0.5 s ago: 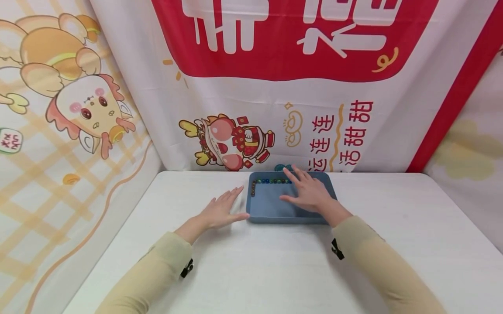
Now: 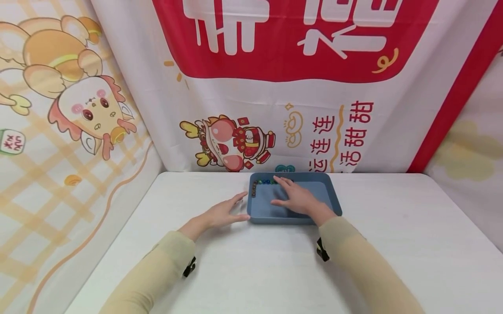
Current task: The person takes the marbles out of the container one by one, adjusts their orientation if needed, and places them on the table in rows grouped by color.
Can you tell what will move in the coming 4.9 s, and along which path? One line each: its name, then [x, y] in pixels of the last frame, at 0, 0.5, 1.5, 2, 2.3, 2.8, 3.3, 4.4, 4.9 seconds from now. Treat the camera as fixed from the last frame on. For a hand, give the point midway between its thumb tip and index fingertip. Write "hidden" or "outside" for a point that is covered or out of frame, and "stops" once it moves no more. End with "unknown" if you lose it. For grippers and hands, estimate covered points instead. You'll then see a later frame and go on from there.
red-brown glass marble: [254, 195] [254, 195] [254, 195] [255, 197] [255, 198] [264, 194] [275, 190] [271, 230] [264, 243]
right hand: [269, 189] [258, 193] [250, 198] [249, 199] [250, 200] [259, 194] [271, 190] [267, 230] [260, 244]

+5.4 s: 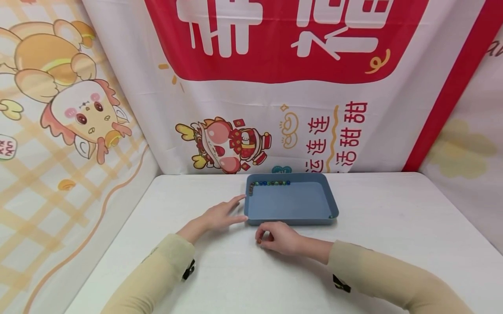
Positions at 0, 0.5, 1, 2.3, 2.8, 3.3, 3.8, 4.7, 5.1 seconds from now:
right hand: [254, 242] [255, 243] [255, 243] [255, 239] [261, 221] [269, 189] [269, 176] [257, 182] [251, 190]

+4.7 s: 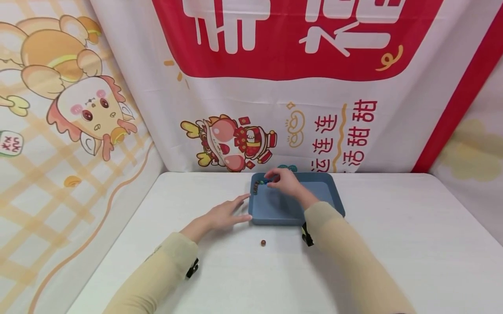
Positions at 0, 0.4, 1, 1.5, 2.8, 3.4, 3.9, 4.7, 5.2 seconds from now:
brown swirled glass marble: [255, 192] [255, 192] [255, 192] [255, 192] [266, 190] [272, 181] [282, 183] [283, 212] [276, 232]
right hand: [262, 181] [255, 189] [253, 192] [252, 193] [262, 189] [268, 182] [278, 183] [278, 212] [271, 232]

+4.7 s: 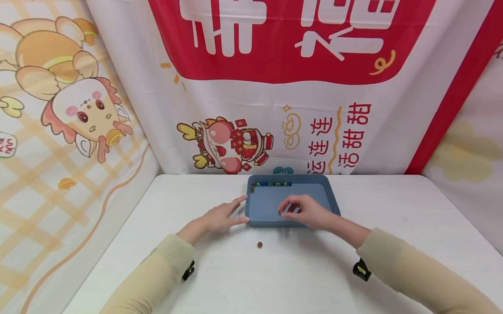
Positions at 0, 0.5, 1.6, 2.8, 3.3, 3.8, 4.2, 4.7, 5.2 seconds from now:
brown swirled glass marble: [280, 214] [273, 234] [268, 245] stops
right hand: [275, 214] [267, 233] [264, 244] [266, 233] [273, 203] [272, 186] [269, 181] [265, 181] [259, 186]

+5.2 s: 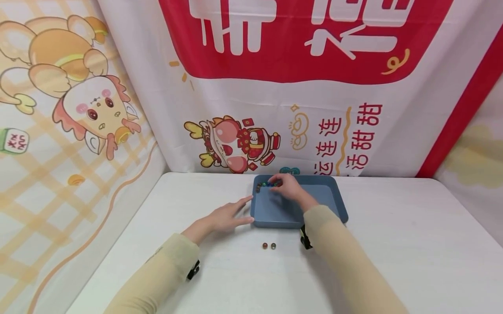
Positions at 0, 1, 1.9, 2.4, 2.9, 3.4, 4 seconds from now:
red-brown glass marble: [258, 190] [258, 190] [261, 191] [264, 191] [270, 183] [277, 184] [281, 204]
right hand: [265, 186] [254, 191] [258, 194] [261, 191] [266, 184] [273, 185] [277, 204]

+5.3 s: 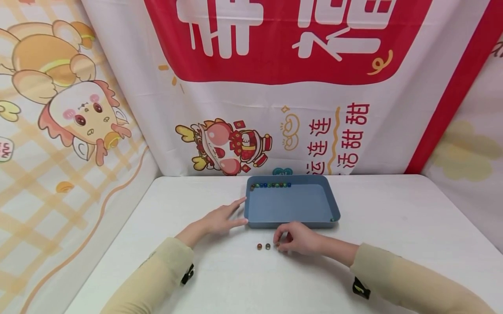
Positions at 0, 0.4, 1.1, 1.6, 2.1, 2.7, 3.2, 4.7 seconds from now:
right hand: [273, 246] [272, 247] [272, 246] [271, 227] [273, 199] [270, 184] [261, 177] [248, 192]

